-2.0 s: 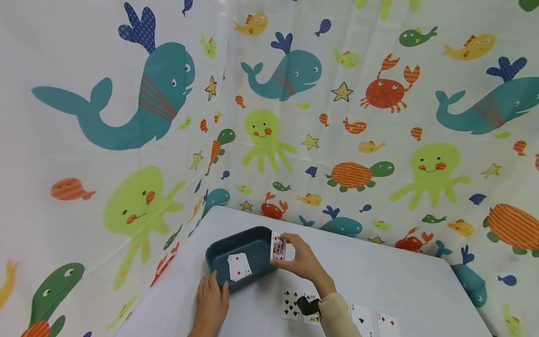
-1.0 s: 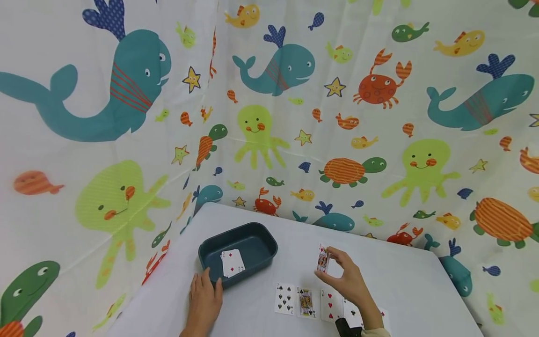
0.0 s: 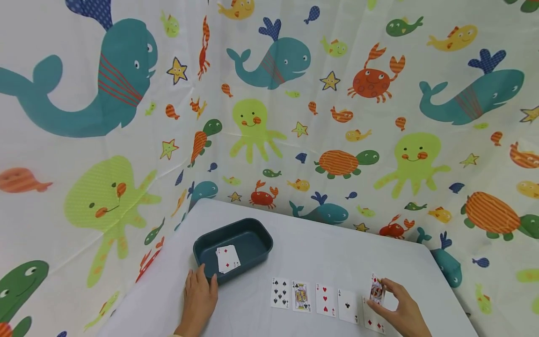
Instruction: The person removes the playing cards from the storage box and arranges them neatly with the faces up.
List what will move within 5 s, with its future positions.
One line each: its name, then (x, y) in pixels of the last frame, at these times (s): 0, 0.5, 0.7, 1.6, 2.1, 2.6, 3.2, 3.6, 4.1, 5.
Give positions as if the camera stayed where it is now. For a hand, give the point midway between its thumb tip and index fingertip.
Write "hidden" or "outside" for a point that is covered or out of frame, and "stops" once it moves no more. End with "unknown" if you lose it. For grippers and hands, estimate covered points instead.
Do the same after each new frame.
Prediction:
king of diamonds card: (377, 290) (394, 303) (398, 309) (401, 317) (400, 318) (405, 320) stops
right hand: (370, 292) (389, 308) (392, 314) (394, 325) (394, 323) (362, 284) (337, 267) (312, 259) (282, 249) (234, 246)

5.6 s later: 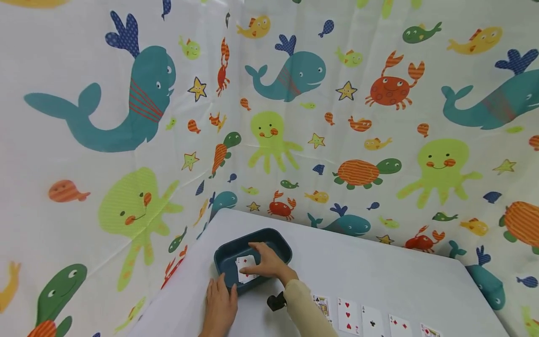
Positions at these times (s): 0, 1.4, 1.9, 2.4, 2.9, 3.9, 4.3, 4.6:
two of diamonds card: (247, 268) (246, 267) (245, 261) (246, 260) (246, 262) (276, 273) (290, 293) (293, 307)
right hand: (240, 259) (238, 267) (238, 263) (240, 262) (240, 264) (269, 275) (282, 293) (286, 306)

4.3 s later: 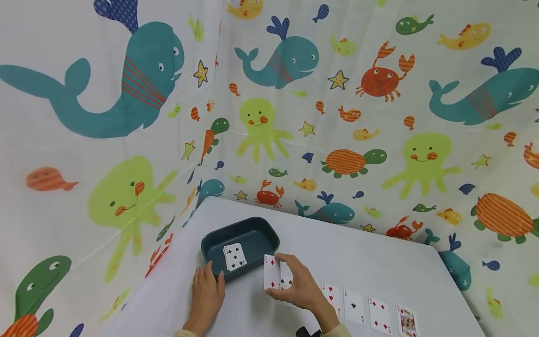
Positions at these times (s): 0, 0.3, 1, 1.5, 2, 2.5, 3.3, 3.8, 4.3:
two of diamonds card: (272, 273) (273, 286) (280, 319) stops
right hand: (265, 273) (268, 286) (274, 320) (273, 325) (274, 291) (268, 260) (235, 250) (227, 255) (227, 256)

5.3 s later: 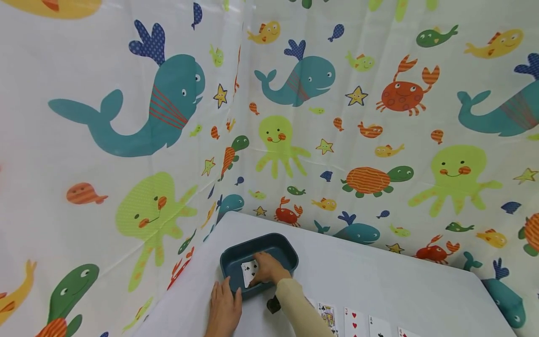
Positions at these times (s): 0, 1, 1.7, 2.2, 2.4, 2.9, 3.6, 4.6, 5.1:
six of spades card: (250, 272) (254, 265) (259, 251) (270, 257) (277, 261) (292, 266) (320, 308) outside outside
right hand: (245, 271) (248, 265) (253, 253) (263, 257) (271, 260) (286, 266) (312, 306) outside unknown

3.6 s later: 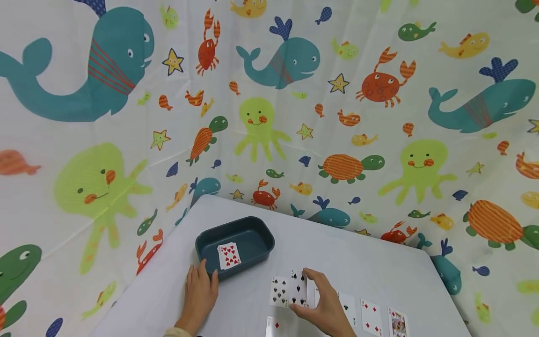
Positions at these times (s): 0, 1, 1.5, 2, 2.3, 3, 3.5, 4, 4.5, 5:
six of spades card: (298, 289) (305, 334) outside stops
right hand: (290, 288) outside unknown

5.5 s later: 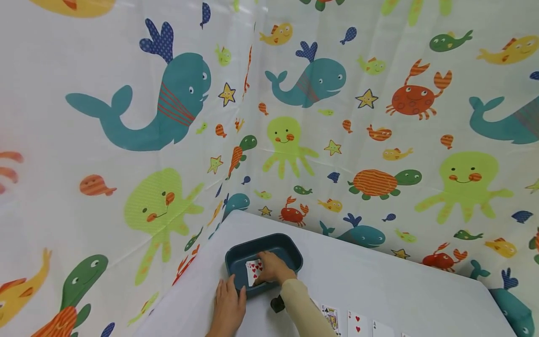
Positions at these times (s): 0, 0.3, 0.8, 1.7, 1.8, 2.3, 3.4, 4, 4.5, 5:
ten of hearts card: (254, 271) (254, 271) (257, 268) (271, 260) (275, 259) (299, 270) outside outside outside outside
left hand: (233, 284) (233, 284) (233, 283) (233, 286) (233, 285) (232, 296) (231, 292) stops
right hand: (250, 272) (250, 272) (250, 269) (264, 262) (268, 260) (290, 271) outside outside unknown

